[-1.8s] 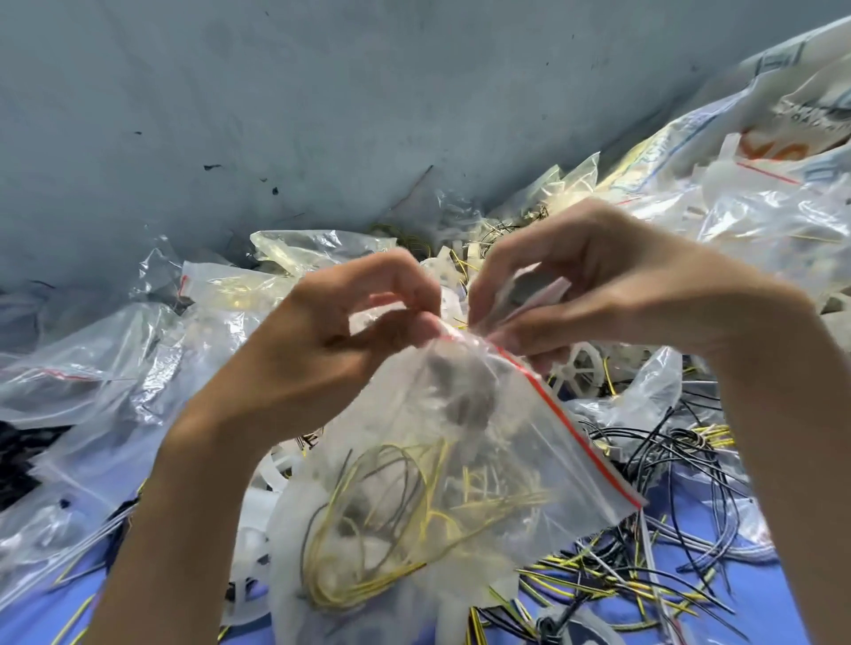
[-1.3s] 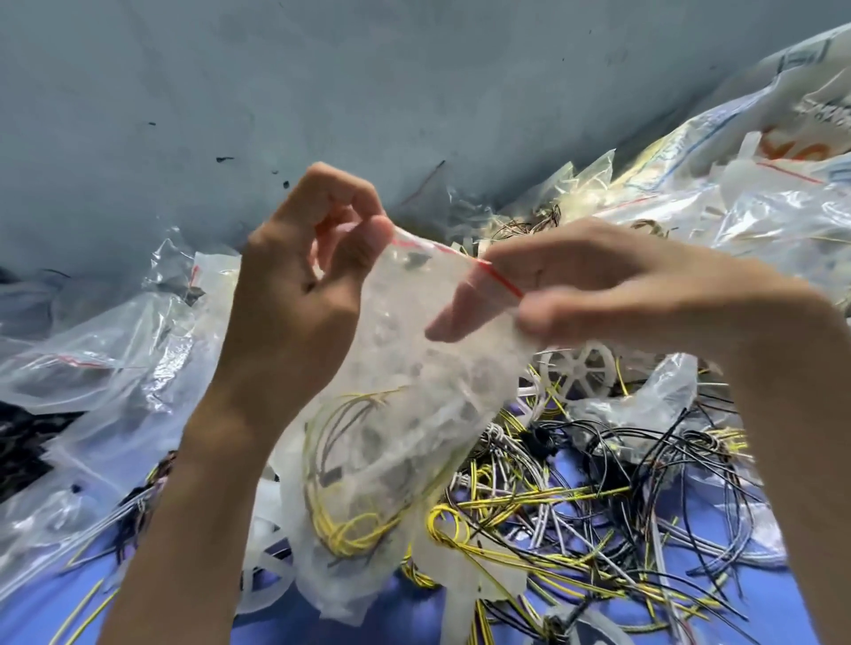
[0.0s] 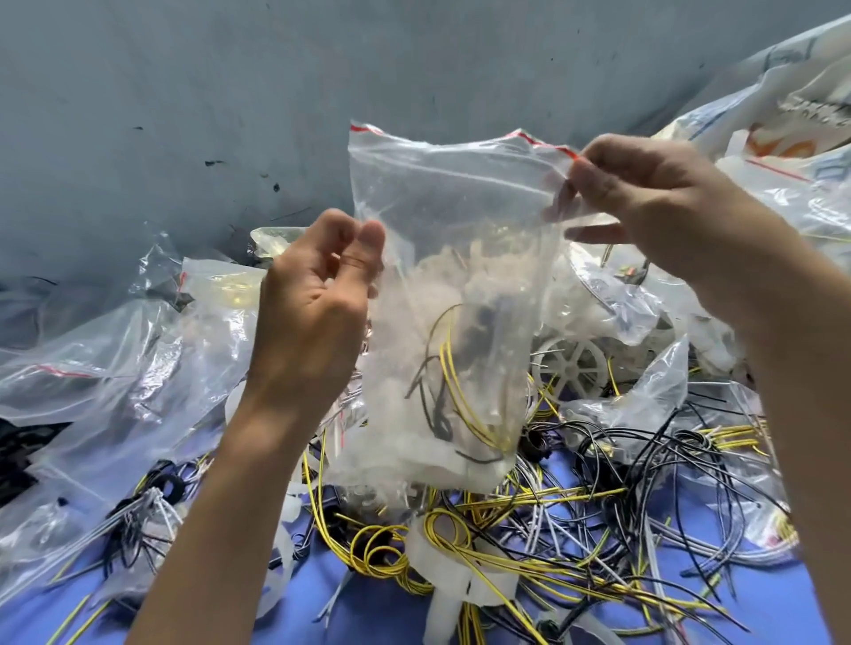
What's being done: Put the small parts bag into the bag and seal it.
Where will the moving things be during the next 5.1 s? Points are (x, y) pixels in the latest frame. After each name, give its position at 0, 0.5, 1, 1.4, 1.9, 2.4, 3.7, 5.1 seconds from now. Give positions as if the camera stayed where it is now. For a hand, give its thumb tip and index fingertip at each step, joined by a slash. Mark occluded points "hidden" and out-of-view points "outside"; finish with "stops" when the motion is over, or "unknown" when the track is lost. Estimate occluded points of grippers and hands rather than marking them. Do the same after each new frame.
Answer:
red-striped zip bag with wires and parts: (445, 313) (447, 392) (495, 387) (391, 352) (376, 493) (375, 492) (382, 498) (336, 442)
small black component: (533, 442) (533, 442) (533, 442) (533, 442) (533, 442) (534, 446) (521, 400) (329, 466)
left hand: (377, 217)/(372, 274) (471, 269)/(490, 298) (505, 410)/(486, 404) (314, 318)/(285, 325) (401, 368)/(430, 368) (391, 360)/(415, 364) (407, 379)/(408, 388) (312, 187)/(311, 227)
right hand: (557, 170)/(556, 210) (472, 289)/(472, 250) (506, 253)/(527, 252) (496, 238)/(497, 221) (472, 368)/(467, 344) (547, 440)/(512, 438) (522, 391)/(522, 392) (452, 284)/(461, 289)

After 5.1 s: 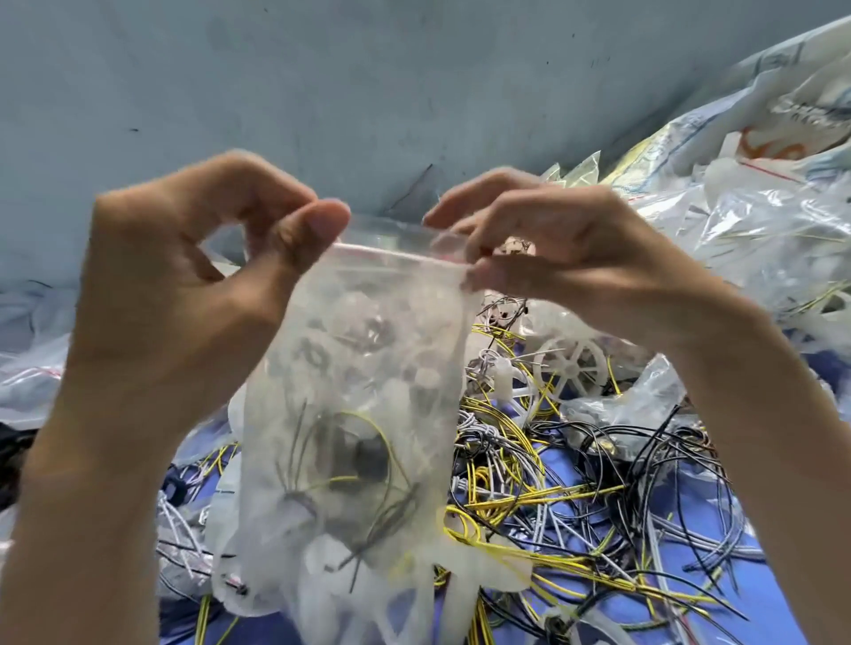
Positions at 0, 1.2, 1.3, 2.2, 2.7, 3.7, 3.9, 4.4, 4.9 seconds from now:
red-striped zip bag with wires and parts: (352, 439) (362, 451) (361, 451) (366, 464) (363, 465) (365, 467) stops
left hand: (327, 188)/(323, 227) (300, 254)/(307, 255) (304, 266)/(308, 257) (301, 285)/(301, 275) (289, 294)/(263, 270) (313, 308)/(307, 271) (312, 310)/(300, 267) (333, 314)/(322, 274) (372, 346)/(336, 276)
right hand: (461, 283)/(470, 288) (498, 322)/(501, 324) (501, 322)/(494, 309) (493, 337)/(496, 355) (478, 335)/(511, 348) (471, 339)/(487, 359) (474, 340)/(491, 356) (459, 339)/(473, 362) (449, 341)/(458, 362)

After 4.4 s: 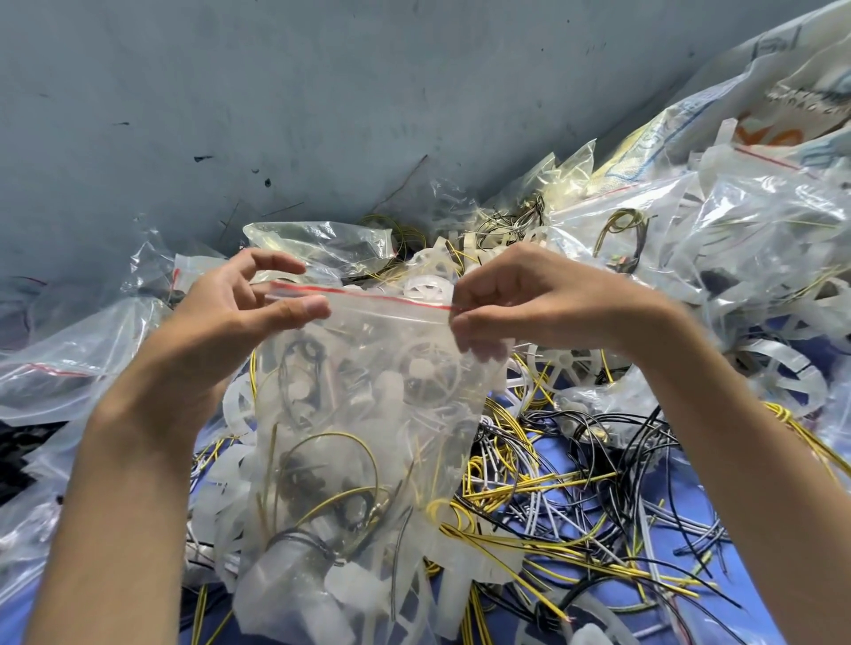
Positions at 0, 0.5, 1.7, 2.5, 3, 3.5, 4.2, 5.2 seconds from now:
red-striped zip bag with wires and parts: (356, 459) (359, 463) (367, 472) (368, 474) (365, 473) (343, 470) (343, 474) (351, 475)
left hand: (323, 306)/(312, 266) (362, 337)/(326, 268) (399, 332)/(396, 338) (398, 340)/(399, 343) (375, 334)/(378, 326) (296, 325)/(292, 313) (303, 325)/(298, 310) (384, 339)/(380, 334)
right hand: (449, 330)/(464, 352) (439, 332)/(449, 352) (426, 335)/(442, 342) (395, 338)/(407, 346) (406, 333)/(437, 343) (423, 333)/(462, 340) (394, 345)/(397, 334) (397, 357)/(414, 360)

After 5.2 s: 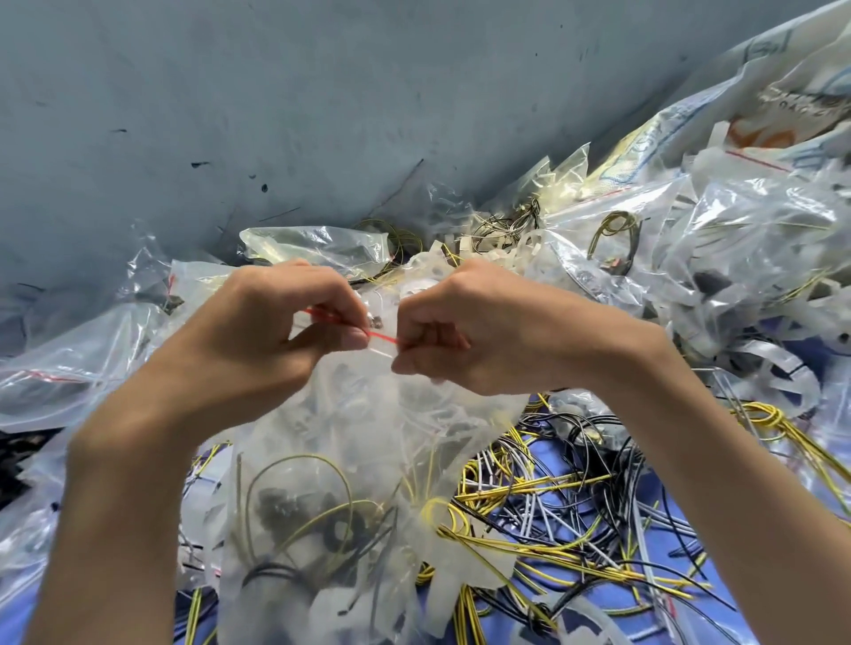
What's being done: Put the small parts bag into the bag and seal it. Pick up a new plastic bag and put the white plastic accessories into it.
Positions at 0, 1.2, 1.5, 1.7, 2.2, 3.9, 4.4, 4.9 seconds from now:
red-striped zip bag with wires and parts: (339, 479) (291, 372) (370, 337) (520, 161) (582, 209) stops
plain clear plastic bag: hidden hidden hidden hidden hidden (319, 279) (333, 280) (378, 300)
left hand: (377, 343)/(371, 338) (253, 204)/(239, 230) (250, 197)/(227, 173) (232, 199)/(216, 168) (234, 269)/(243, 259) (378, 184)/(398, 271) (369, 212)/(361, 202) (425, 208)/(401, 240)
right hand: (389, 360)/(407, 364) (327, 423)/(349, 394) (412, 290)/(426, 309) (531, 200)/(534, 201) (448, 235)/(454, 224) (364, 306)/(370, 273) (316, 366)/(344, 282) (405, 218)/(397, 191)

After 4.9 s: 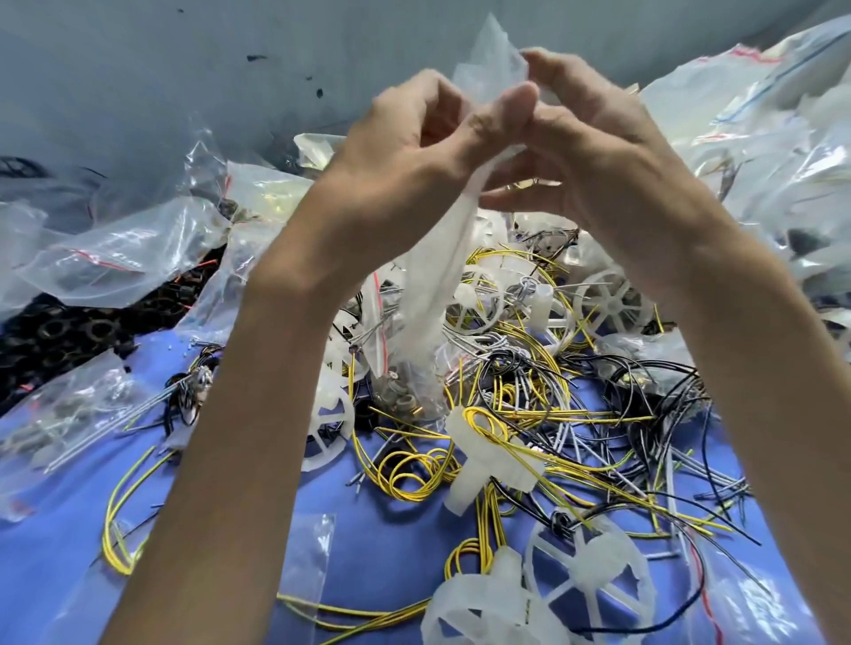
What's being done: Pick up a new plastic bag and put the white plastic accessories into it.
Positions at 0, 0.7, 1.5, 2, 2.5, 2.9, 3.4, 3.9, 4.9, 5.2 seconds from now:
plain clear plastic bag: (452, 199) (487, 195) (498, 146) (500, 98) (468, 116) (477, 169) (459, 212) (468, 198) (396, 129) (433, 291)
left hand: (531, 88)/(490, 133) (526, 157)/(473, 178) (412, 78)/(387, 80) (451, 128)/(462, 53) (402, 118)/(431, 38) (420, 161)/(450, 69) (414, 197)/(431, 106) (415, 187)/(423, 95) (317, 132)/(374, 31) (393, 270)/(464, 230)
right hand: (498, 107)/(487, 80) (474, 129)/(486, 61) (599, 74)/(599, 85) (601, 73)/(603, 54) (529, 157)/(482, 141) (521, 192)/(490, 174) (527, 242)/(475, 148) (515, 237)/(501, 84) (532, 310)/(509, 273) (533, 329)/(514, 301)

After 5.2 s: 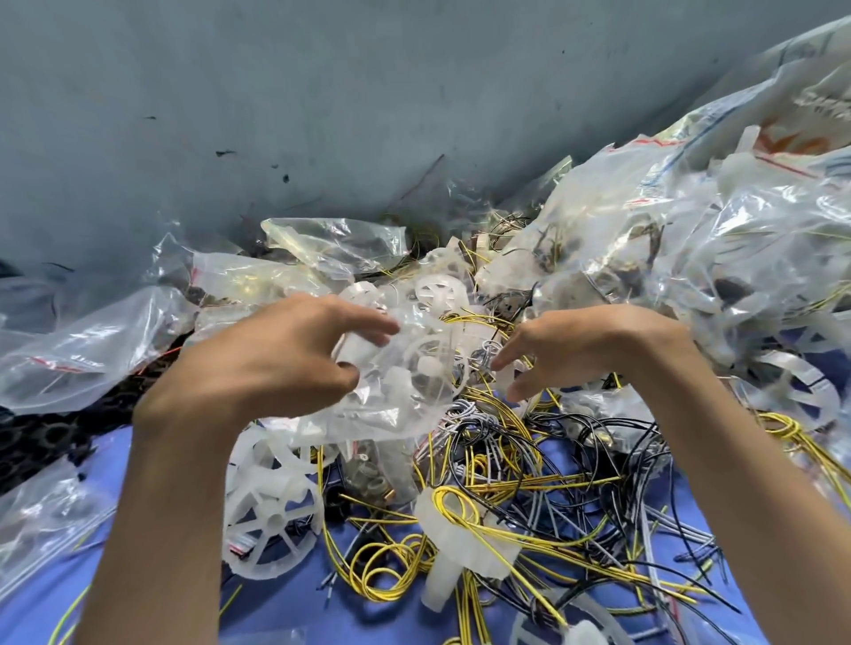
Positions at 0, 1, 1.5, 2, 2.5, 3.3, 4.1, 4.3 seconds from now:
plain clear plastic bag: (392, 372) (407, 334) (414, 337) (417, 338) (419, 333) (432, 348) (386, 295) (350, 272)
white plastic wheel with stem: (515, 382) (520, 379) (527, 386) (521, 366) (533, 319) (465, 320) (386, 344) (354, 330)
left hand: (351, 357)/(417, 312) (363, 327)/(410, 270) (371, 330)/(420, 277) (373, 332)/(419, 279) (372, 328)/(416, 277) (395, 325)/(457, 268) (331, 265)/(353, 197) (275, 232)/(290, 163)
right hand: (496, 396)/(478, 367) (507, 342)/(490, 349) (504, 376)/(490, 369) (503, 328)/(482, 332) (510, 249)/(550, 283) (453, 246)/(478, 269) (434, 265)/(447, 279) (425, 257)/(444, 262)

